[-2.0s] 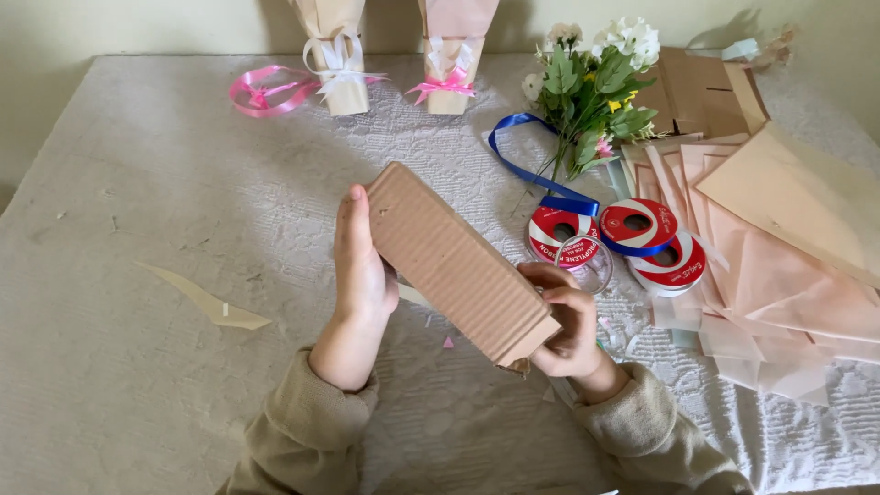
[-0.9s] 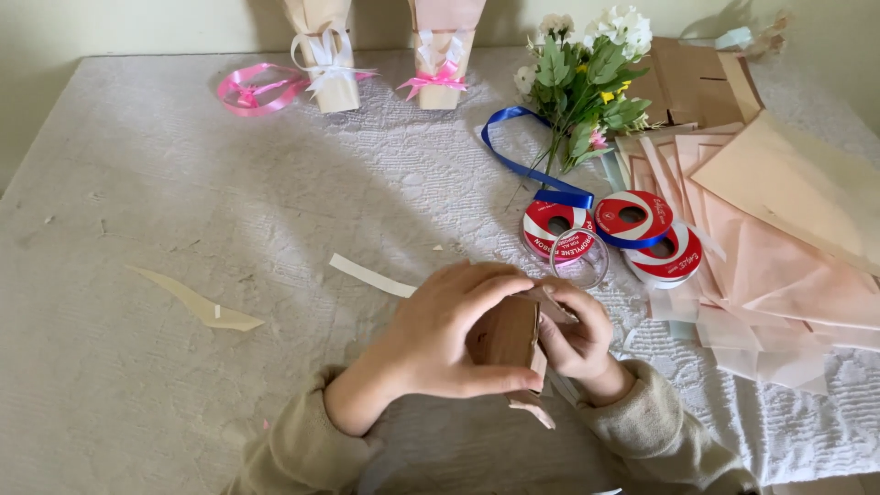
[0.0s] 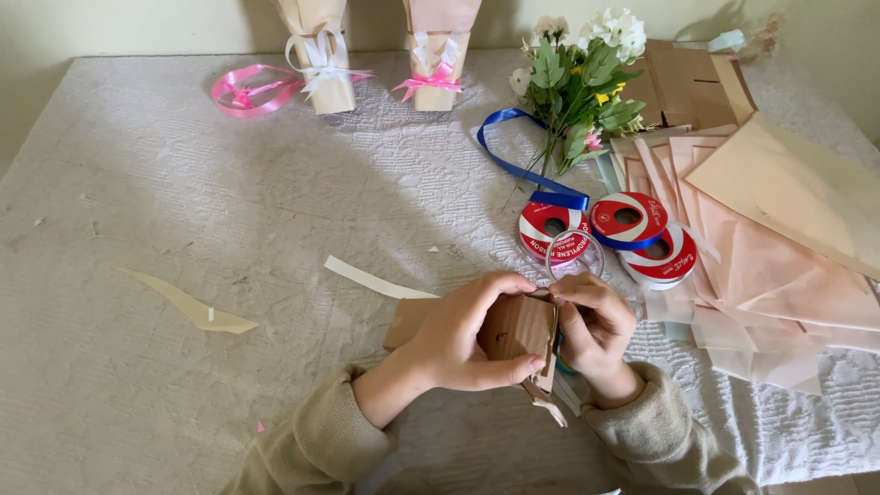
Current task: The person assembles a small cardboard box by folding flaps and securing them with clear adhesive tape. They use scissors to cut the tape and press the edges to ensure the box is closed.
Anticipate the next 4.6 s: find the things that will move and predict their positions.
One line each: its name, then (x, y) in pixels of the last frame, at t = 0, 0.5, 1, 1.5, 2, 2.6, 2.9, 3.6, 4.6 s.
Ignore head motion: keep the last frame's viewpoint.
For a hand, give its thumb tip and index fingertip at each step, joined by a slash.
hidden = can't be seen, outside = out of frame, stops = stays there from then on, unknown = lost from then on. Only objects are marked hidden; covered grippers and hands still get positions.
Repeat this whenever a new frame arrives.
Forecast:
small brown cardboard box: (498, 334) (495, 337) (493, 335) (492, 333) (488, 333) (486, 300) (480, 296) (494, 333) (529, 251)
left hand: (543, 364)/(536, 284) (537, 391)/(536, 294) (532, 384)/(537, 300) (532, 388)/(534, 300) (525, 395)/(531, 300) (541, 404)/(549, 316) (519, 376)/(521, 294) (499, 484)/(523, 410) (504, 370)/(520, 361)
right hand: (558, 296)/(553, 290) (546, 302)/(543, 303) (570, 302)/(549, 310) (553, 336)/(540, 325) (547, 325)/(555, 332) (513, 349)/(554, 271) (552, 334)/(565, 277) (577, 354)/(531, 272) (563, 344)/(559, 247)

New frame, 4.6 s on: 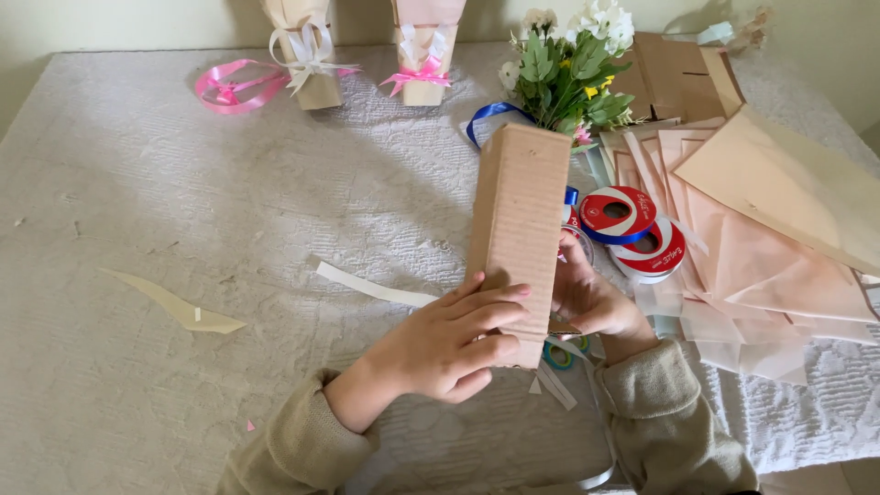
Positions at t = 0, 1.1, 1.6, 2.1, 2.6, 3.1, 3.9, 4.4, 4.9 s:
small brown cardboard box: (520, 241) (504, 308) (508, 343) (501, 307) (507, 308) (437, 229) (474, 272) (460, 267) (469, 254)
left hand: (495, 359)/(511, 350) (465, 431)/(444, 413) (456, 408)/(444, 342) (495, 359)/(484, 279) (501, 367)/(493, 286) (297, 153)/(331, 147) (439, 201)/(414, 186) (501, 334)/(413, 346) (470, 286)/(430, 321)
right hand: (555, 333)/(549, 237) (519, 366)/(508, 320) (497, 346)/(490, 307) (543, 307)/(527, 267) (534, 287)/(527, 274) (556, 273)/(551, 234) (528, 314)/(529, 301) (525, 292)/(536, 297) (531, 275)/(532, 301)

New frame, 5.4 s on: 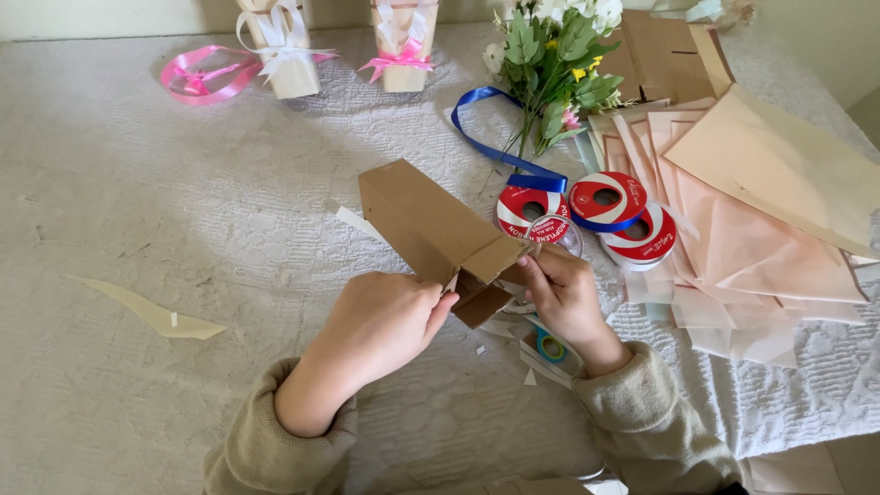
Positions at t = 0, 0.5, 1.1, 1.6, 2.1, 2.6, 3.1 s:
small brown cardboard box: (443, 237) (460, 244) (483, 203) (485, 219) (509, 191) (441, 237) (488, 265)
left hand: (442, 299)/(417, 326) (436, 292)/(409, 323) (446, 290)/(463, 240) (469, 269)/(467, 265) (490, 290)/(491, 292) (454, 327)/(460, 328) (469, 338)/(461, 344)
right hand: (521, 257)/(531, 295) (503, 304)/(530, 289) (504, 296)/(505, 288) (491, 310)/(524, 258) (508, 286)/(530, 261) (503, 277)/(490, 273) (519, 289)/(522, 292)

